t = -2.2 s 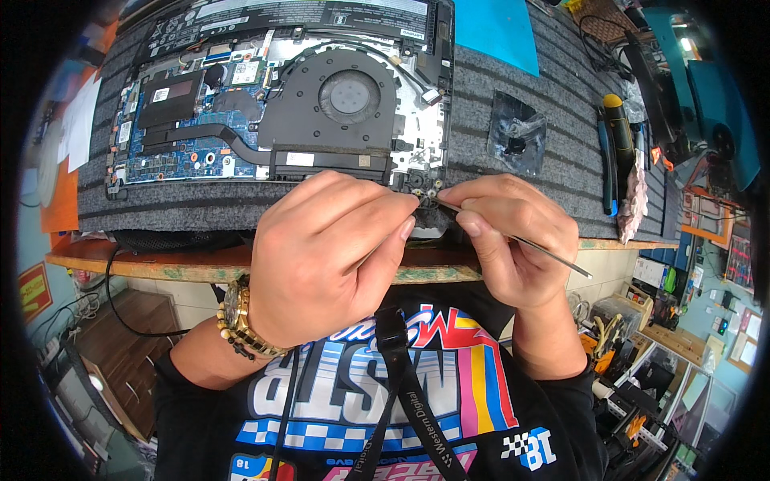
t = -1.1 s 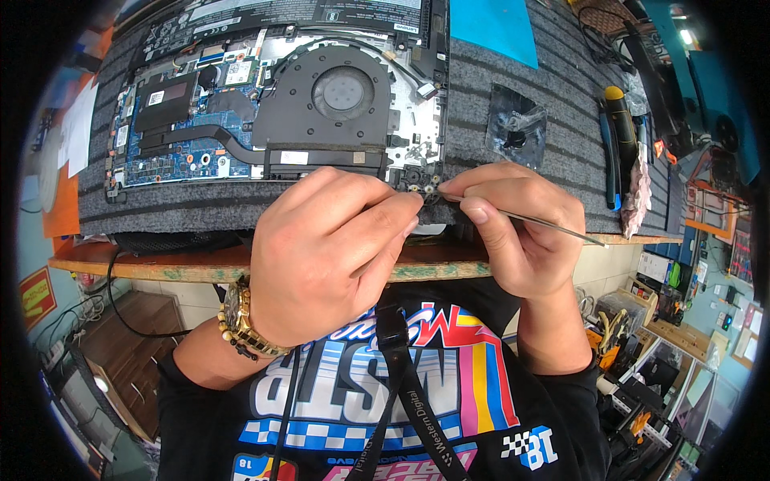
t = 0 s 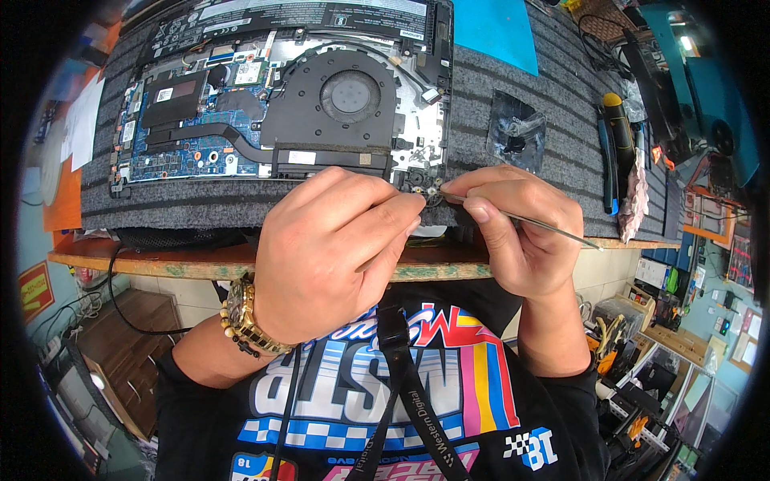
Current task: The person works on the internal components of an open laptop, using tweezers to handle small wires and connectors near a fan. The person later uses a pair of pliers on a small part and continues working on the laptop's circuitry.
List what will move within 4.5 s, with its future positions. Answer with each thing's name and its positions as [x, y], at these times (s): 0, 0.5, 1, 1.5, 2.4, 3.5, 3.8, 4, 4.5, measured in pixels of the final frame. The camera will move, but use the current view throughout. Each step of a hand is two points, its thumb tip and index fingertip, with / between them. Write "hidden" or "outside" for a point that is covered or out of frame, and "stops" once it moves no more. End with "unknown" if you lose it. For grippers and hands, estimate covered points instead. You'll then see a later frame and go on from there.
metal tweezers: [521, 218] [521, 215] [524, 213] [524, 214] [522, 193] [515, 178] [495, 156] [470, 133] [516, 156]
right hand: [457, 201]/[468, 206] [457, 200]/[467, 204] [460, 198]/[466, 200] [459, 199]/[467, 202] [462, 185]/[464, 188] [450, 185]/[456, 187] [438, 178]/[451, 176] [429, 168]/[444, 169] [460, 171]/[463, 182]

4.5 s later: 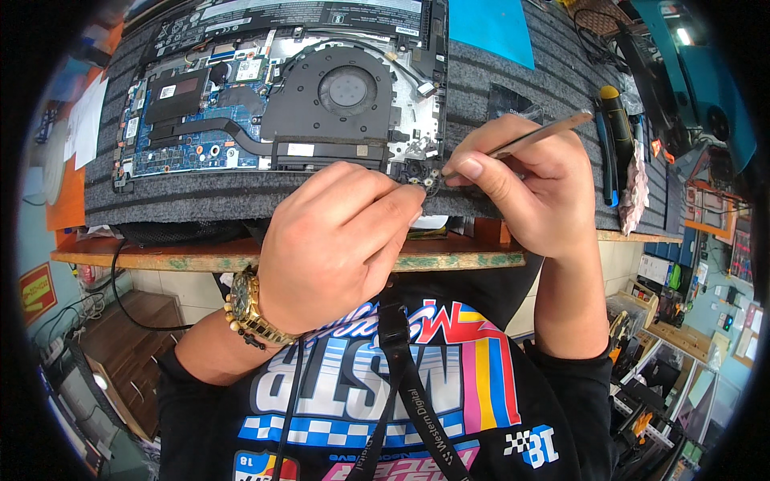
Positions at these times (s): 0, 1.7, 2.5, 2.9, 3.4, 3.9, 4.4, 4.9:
metal tweezers: [514, 146] [508, 219] [512, 219] [517, 196] [517, 172] [517, 173] [520, 178] [516, 199]
right hand: [459, 162]/[462, 172] [442, 208]/[458, 199] [447, 206]/[460, 203] [457, 183]/[462, 185] [466, 171]/[464, 176] [459, 171]/[459, 173] [467, 173]/[463, 176] [452, 184]/[458, 186]

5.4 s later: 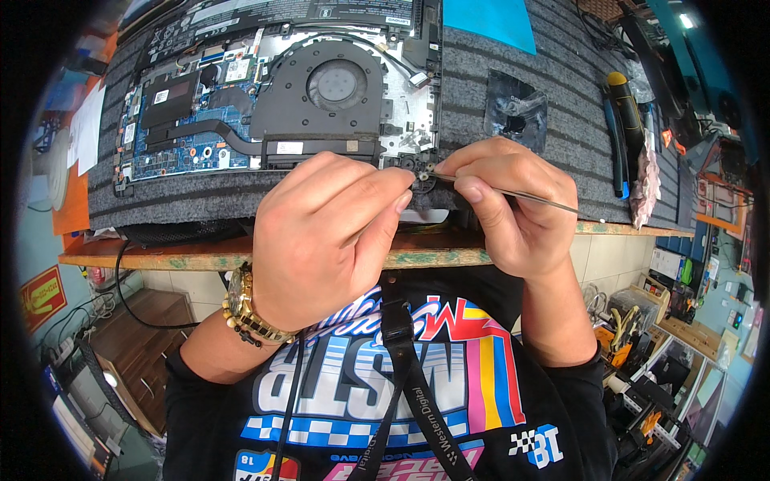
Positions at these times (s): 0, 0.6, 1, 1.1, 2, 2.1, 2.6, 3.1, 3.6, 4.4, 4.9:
metal tweezers: [516, 195] [517, 198] [518, 192] [517, 192] [520, 185] [520, 188] [517, 177] [510, 188] [519, 183] [512, 158] [502, 131]
right hand: [450, 181]/[459, 184] [453, 183]/[460, 185] [454, 181]/[462, 180] [452, 181]/[461, 181] [453, 175]/[458, 176] [453, 176]/[458, 177] [443, 170]/[453, 169] [444, 175]/[447, 178] [451, 177]/[457, 179] [445, 165]/[453, 168] [443, 152]/[452, 157]

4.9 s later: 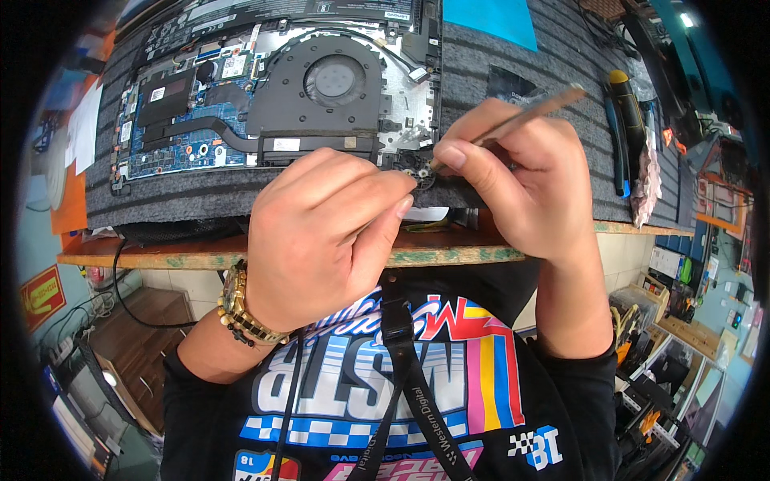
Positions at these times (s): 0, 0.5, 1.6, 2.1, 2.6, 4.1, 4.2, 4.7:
metal tweezers: [503, 127] [421, 84] [406, 89] [412, 87] [459, 77] [533, 317] [535, 315] [526, 334]
left hand: [389, 201]/[401, 188] [394, 200]/[404, 187] [392, 195]/[399, 185] [389, 194]/[396, 183] [391, 192]/[400, 180] [445, 321]/[453, 304] [448, 330]/[453, 318] [437, 328]/[439, 325]
right hand: [443, 149]/[452, 154] [401, 133]/[418, 129] [389, 139]/[423, 134] [392, 138]/[416, 131] [417, 121]/[424, 125] [496, 329]/[510, 308] [495, 325]/[512, 305] [500, 348]/[517, 334]

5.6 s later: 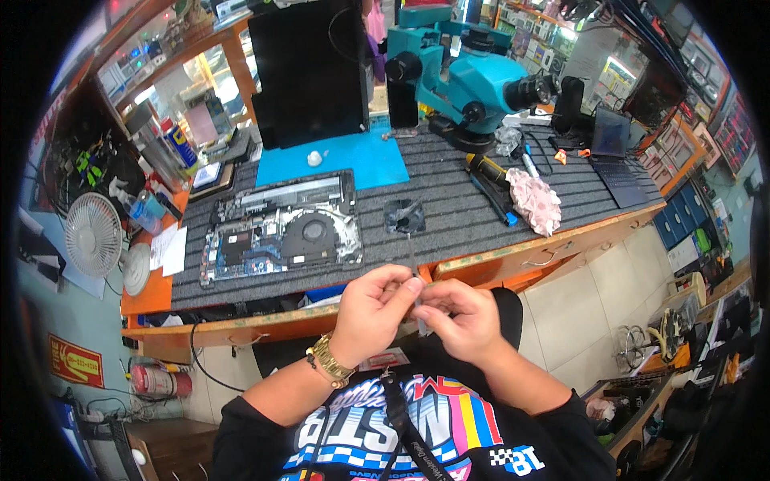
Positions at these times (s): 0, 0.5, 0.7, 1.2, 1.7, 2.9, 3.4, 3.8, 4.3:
metal tweezers: [417, 297] [393, 294] [384, 303] [381, 303] [366, 308] [376, 322] [378, 320] stops
blue and black utility knife: [492, 198] [485, 199] [477, 211] [498, 269] [470, 289] [431, 322] [434, 328] [434, 331] [436, 323]
left hand: [410, 281]/[411, 280] [396, 299]/[397, 309] [393, 309]/[396, 313] [387, 302]/[397, 321] [372, 305]/[380, 323] [387, 321]/[383, 333] [382, 321]/[388, 345] stops
right hand: [425, 300]/[427, 296] [487, 213]/[494, 199] [483, 222]/[491, 209] [497, 277]/[488, 265] [472, 287]/[468, 302] [450, 331]/[429, 289] [448, 345]/[427, 308] [448, 347]/[426, 309] [449, 340]/[428, 304]

